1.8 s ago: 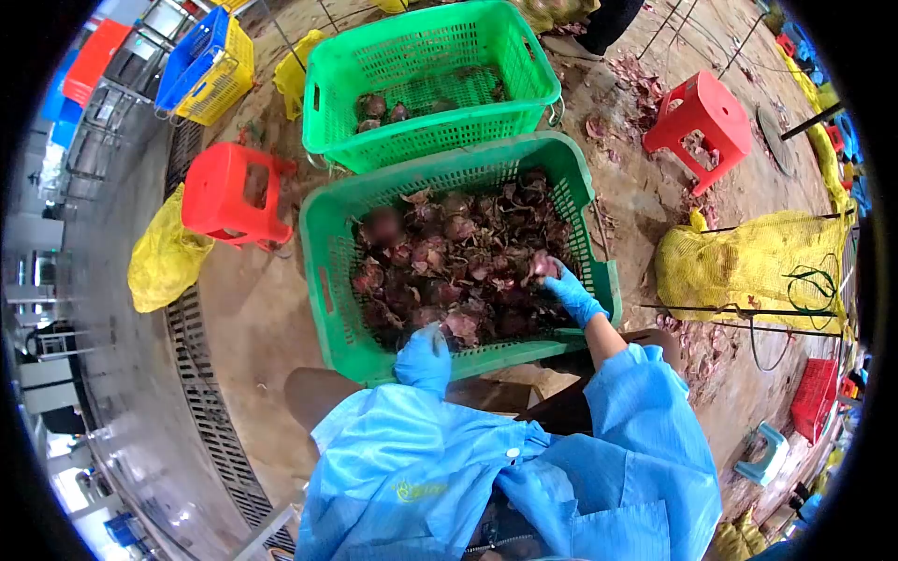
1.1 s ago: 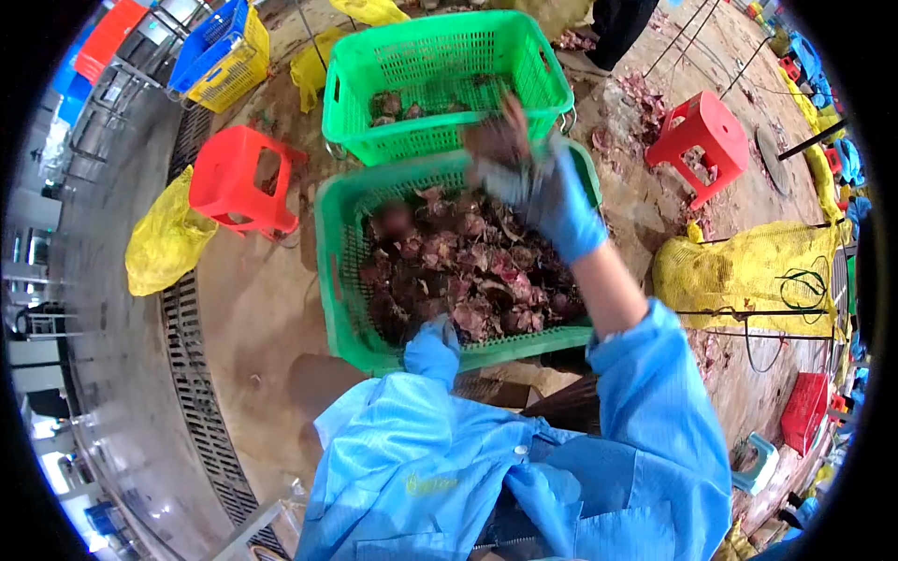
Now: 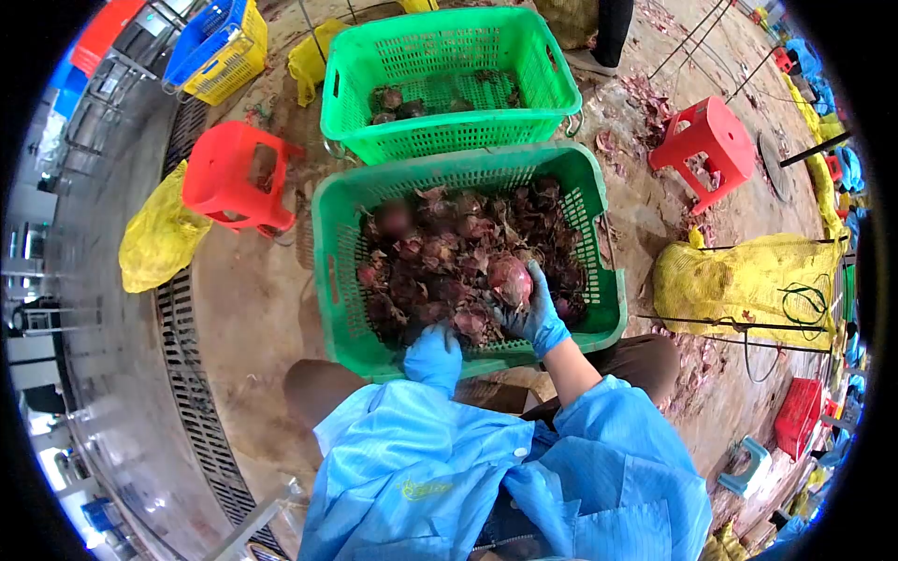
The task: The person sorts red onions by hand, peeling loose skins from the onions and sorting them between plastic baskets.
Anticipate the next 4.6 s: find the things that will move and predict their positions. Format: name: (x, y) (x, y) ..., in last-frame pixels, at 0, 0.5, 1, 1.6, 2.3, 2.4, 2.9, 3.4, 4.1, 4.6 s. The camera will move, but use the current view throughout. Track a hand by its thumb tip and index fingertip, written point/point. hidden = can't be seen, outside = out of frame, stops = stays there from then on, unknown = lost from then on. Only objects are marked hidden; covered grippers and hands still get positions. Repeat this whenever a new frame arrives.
pinkish red onion: (511, 280) (469, 312) (462, 315) (479, 206) hidden hidden hidden hidden hidden hidden
large dark red onion: hidden hidden hidden hidden (563, 289) (565, 285) (526, 296) (509, 288) (475, 296) (482, 310)
left hand: (450, 334)/(444, 324) (465, 339)/(441, 307) (451, 336)/(434, 310) (445, 331)/(431, 309) (448, 331)/(439, 310) (448, 332)/(439, 310) (448, 332)/(440, 313) (447, 331)/(436, 312) (469, 334)/(455, 296) (445, 333)/(437, 305)
right hand: (534, 262)/(501, 266) (487, 288)/(466, 296) (471, 308)/(461, 299) (517, 191)/(480, 191) (560, 321)/(566, 291) (557, 320)/(565, 287) (536, 291)/(525, 271) (531, 283)/(490, 277) (500, 298)/(463, 299) (497, 317)/(472, 311)

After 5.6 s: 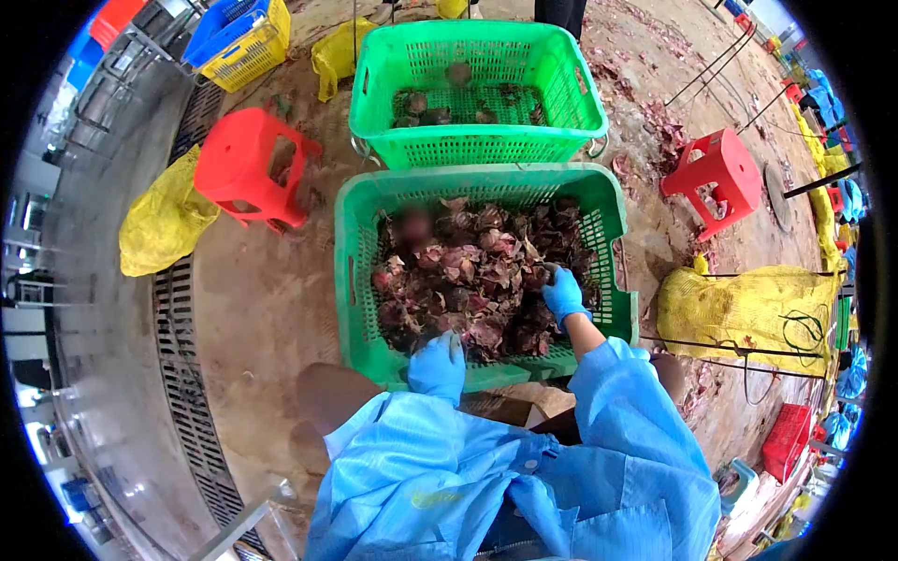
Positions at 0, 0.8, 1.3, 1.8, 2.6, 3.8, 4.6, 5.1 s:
red onion: (539, 278) (532, 290) (522, 135) (494, 73) hidden hidden hidden hidden
red onion with loose skin: hidden hidden hidden (511, 264) (471, 63) hidden hidden hidden
brownish red onion: hidden hidden hidden hidden hidden (505, 287) (486, 316) (501, 328)
left hand: (457, 341)/(448, 335) (455, 342)/(449, 336) (455, 343)/(447, 339) (456, 341)/(448, 336) (456, 343)/(448, 338) (455, 343)/(439, 334) (460, 312)/(475, 291) (475, 322)/(482, 288)
right hand: (540, 281)/(544, 263) (553, 294)/(534, 274) (546, 149)/(522, 145) (506, 281)/(517, 251) (516, 222)/(522, 220) (539, 271)/(491, 277) (484, 331)/(489, 289) (490, 354)/(500, 298)

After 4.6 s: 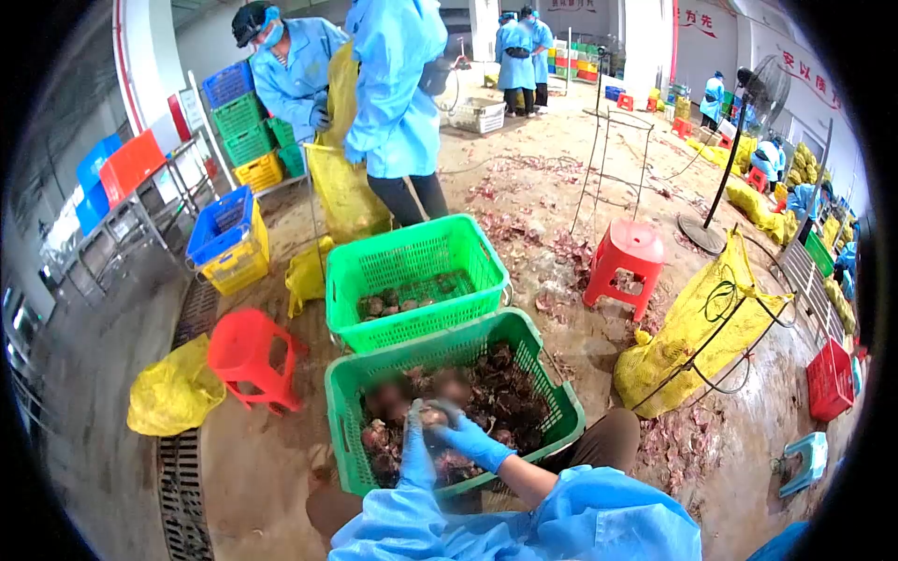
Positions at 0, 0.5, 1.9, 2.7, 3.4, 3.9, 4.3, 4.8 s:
brownish red onion: (434, 419) (442, 420) (621, 305) hidden hidden hidden hidden hidden
shiny red onion: hidden hidden hidden (500, 451) (489, 440) (476, 422) (453, 442) (453, 449)
left hand: (412, 416)/(423, 407) (420, 416)/(424, 399) (417, 460)/(410, 456) (432, 464)/(422, 464) (432, 465)/(426, 463) (432, 462)/(425, 458) (464, 450)/(447, 422) (451, 453)/(436, 433)
right hand: (433, 428)/(432, 403) (437, 437)/(437, 402) (646, 302)/(638, 283) (561, 356)/(553, 346) (487, 428)/(478, 433) (488, 405)/(466, 416) (465, 424)/(445, 440) (465, 424)/(446, 437)

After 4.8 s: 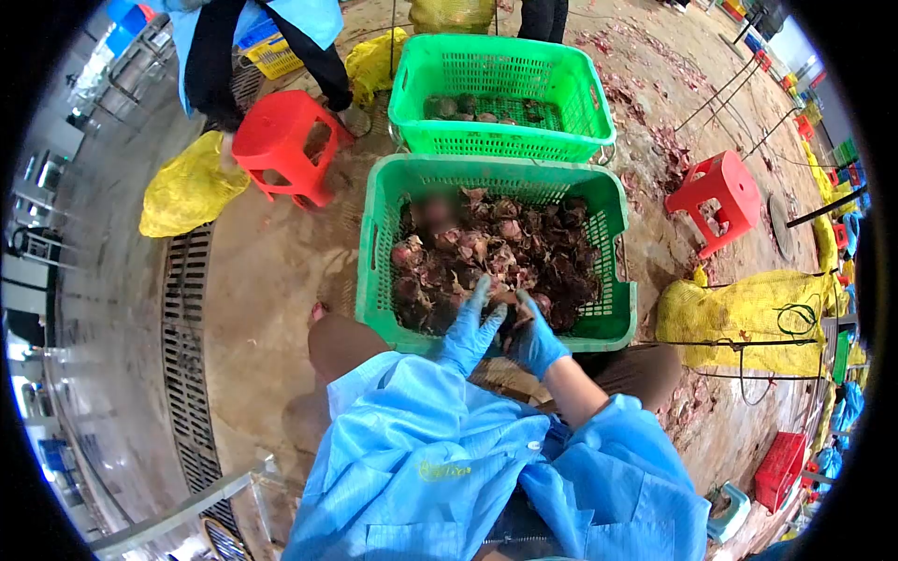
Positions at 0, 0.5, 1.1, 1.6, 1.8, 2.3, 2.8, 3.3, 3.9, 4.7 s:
red onion with pale loose skin: hidden hidden (481, 248) (544, 83) (529, 93) hidden hidden hidden hidden hidden
red onion with pink loose skin: hidden hidden hidden hidden hidden (492, 267) (503, 83) hidden hidden hidden
blackish red onion: hidden hidden hidden hidden hidden hidden (473, 289) (493, 283) (511, 93) hidden
glossy purple-red onion: hidden hidden hidden hidden hidden hidden hidden hidden (492, 316) (496, 298)
left hand: (499, 312)/(491, 282) (462, 316)/(450, 312) (461, 311)/(453, 310) (458, 320)/(450, 328) (458, 320)/(449, 330) (459, 319)/(451, 327) (459, 318)/(450, 327) (459, 315)/(453, 328) (459, 319)/(450, 328) (461, 328)/(448, 326)
right hand: (524, 282)/(497, 289) (494, 208)/(494, 199) (471, 253)/(476, 229) (533, 131)/(523, 127) (463, 292)/(449, 268) (486, 239)/(481, 234) (473, 282)/(472, 252) (483, 289)/(491, 250) (486, 311)/(484, 298) (510, 277)/(492, 286)

